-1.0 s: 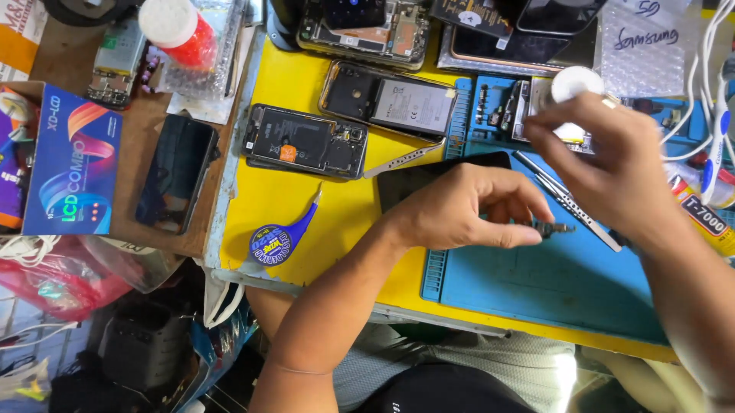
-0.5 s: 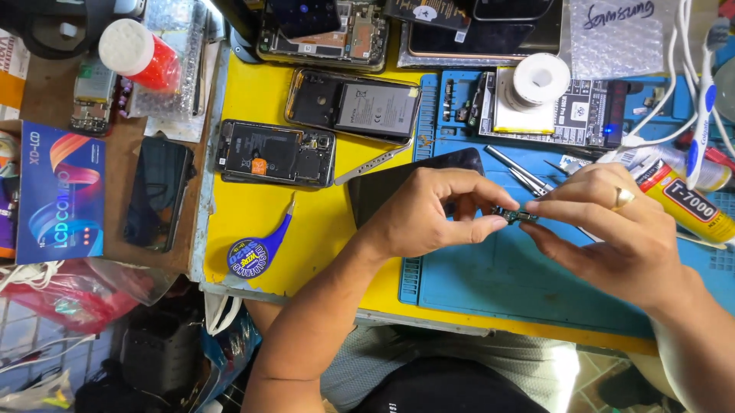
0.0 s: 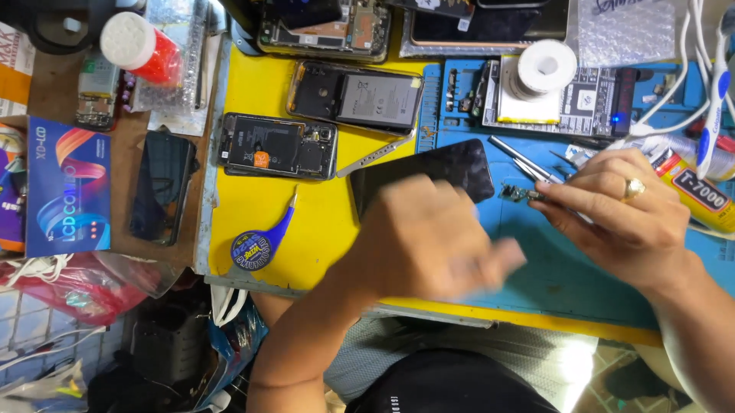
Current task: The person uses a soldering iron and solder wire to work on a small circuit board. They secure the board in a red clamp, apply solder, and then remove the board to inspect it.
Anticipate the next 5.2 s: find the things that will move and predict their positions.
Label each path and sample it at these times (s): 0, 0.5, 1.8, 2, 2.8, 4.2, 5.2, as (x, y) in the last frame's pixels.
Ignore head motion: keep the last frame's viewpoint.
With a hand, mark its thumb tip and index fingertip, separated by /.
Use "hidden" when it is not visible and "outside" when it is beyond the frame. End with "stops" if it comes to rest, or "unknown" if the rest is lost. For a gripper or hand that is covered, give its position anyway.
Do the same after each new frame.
small green circuit board: (521, 194) (516, 215) (521, 219) (521, 221) (522, 223) (521, 222) (517, 220)
left hand: (521, 254)/(481, 269) (510, 360)/(515, 350) (514, 223)/(511, 202) (516, 224)/(510, 205) (515, 231)/(508, 209) (512, 234)/(509, 208) (487, 192)/(461, 208)
right hand: (532, 201)/(541, 184) (531, 220)/(539, 199) (533, 225)/(536, 205) stops

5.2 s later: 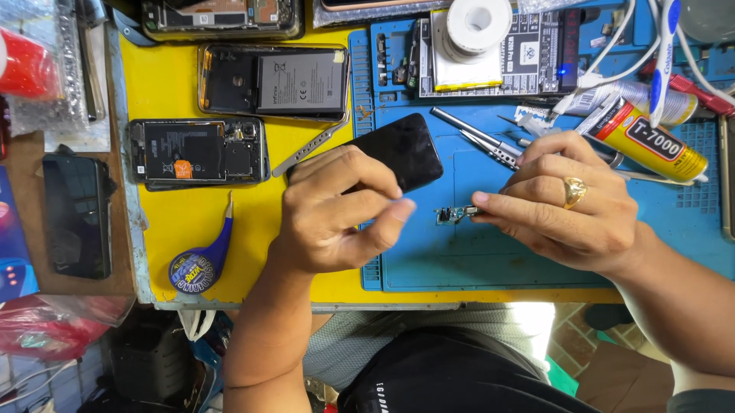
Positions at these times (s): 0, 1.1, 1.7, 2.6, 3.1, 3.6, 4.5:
small green circuit board: (457, 213) (458, 208) (456, 209) (454, 305) (446, 310) (434, 278) (439, 285)
left hand: (411, 196)/(388, 214) (450, 216)/(445, 193) (448, 219)/(440, 201) (428, 346)/(426, 329) (441, 322)/(431, 316) (421, 288)/(422, 284) (429, 302)/(430, 281)
right hand: (474, 216)/(475, 196) (474, 212)/(476, 193) (474, 212)/(475, 193) (468, 308)/(467, 291) (462, 313)/(457, 298) (455, 279)/(448, 277) (453, 286)/(451, 277)

